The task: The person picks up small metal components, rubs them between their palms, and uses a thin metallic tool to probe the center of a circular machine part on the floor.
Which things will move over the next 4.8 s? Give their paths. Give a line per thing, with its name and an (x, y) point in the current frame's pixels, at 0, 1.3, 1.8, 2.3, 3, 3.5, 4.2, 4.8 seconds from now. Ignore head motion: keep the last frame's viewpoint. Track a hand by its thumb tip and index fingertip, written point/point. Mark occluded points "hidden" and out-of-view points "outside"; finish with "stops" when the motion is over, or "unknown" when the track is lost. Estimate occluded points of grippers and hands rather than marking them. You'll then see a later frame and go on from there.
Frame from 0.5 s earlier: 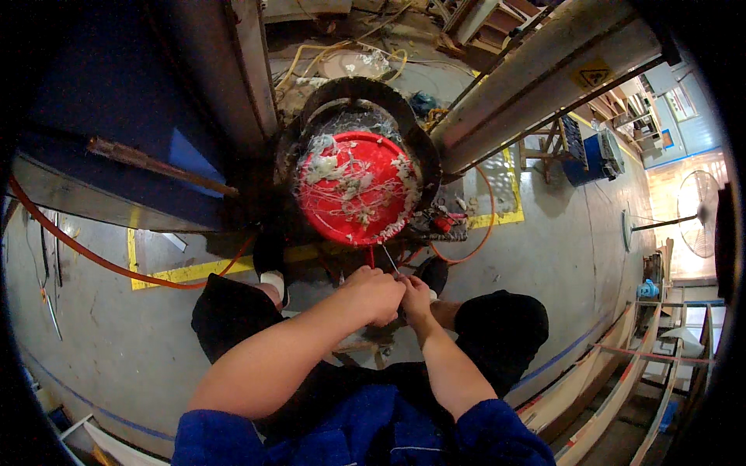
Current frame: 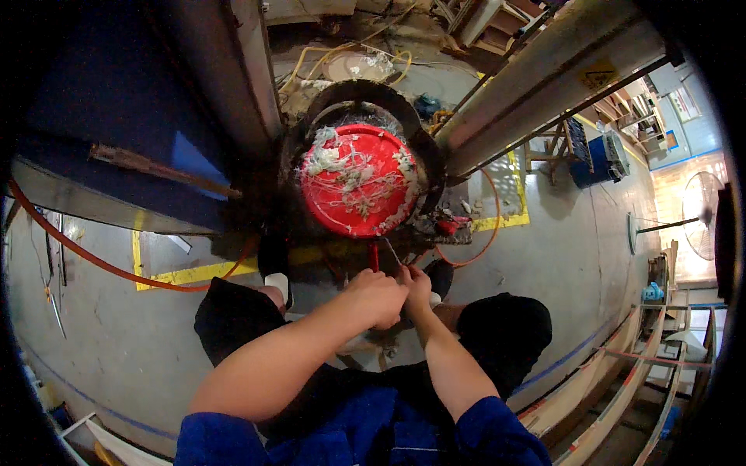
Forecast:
thin metal screwdriver with orange handle: (400, 264) (397, 251) (400, 274) (509, 100) (548, 77) (568, 75) (569, 73) (573, 66)
left hand: (393, 322)/(388, 301) (393, 317)/(389, 299) (397, 317)/(391, 300) (381, 307)/(382, 281) (402, 300)/(398, 280) stops
right hand: (401, 264)/(402, 271) (397, 251)/(393, 259) (401, 275)/(399, 280) (511, 122)/(504, 112) (554, 96)/(554, 90) (571, 96)/(579, 93) (571, 93)/(585, 85) (576, 92)/(591, 80)

